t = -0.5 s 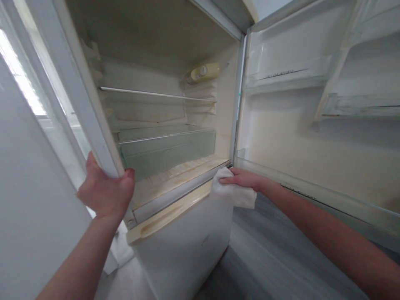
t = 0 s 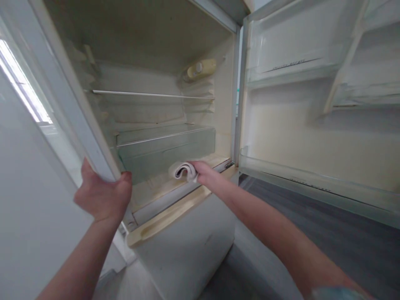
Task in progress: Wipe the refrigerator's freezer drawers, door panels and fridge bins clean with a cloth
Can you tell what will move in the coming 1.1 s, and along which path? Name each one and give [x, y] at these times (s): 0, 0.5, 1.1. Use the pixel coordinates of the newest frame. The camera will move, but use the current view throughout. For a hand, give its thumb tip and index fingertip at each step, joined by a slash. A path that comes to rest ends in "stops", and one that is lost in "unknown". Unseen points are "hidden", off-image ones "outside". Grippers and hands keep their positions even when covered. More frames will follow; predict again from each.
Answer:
white cleaning cloth: [185, 172] [173, 164] [174, 169]
left hand: [131, 171]/[95, 158] [131, 165]/[96, 164] [117, 166]/[95, 166]
right hand: [186, 162]/[184, 161] [180, 151]/[178, 154] [182, 154]/[182, 156]

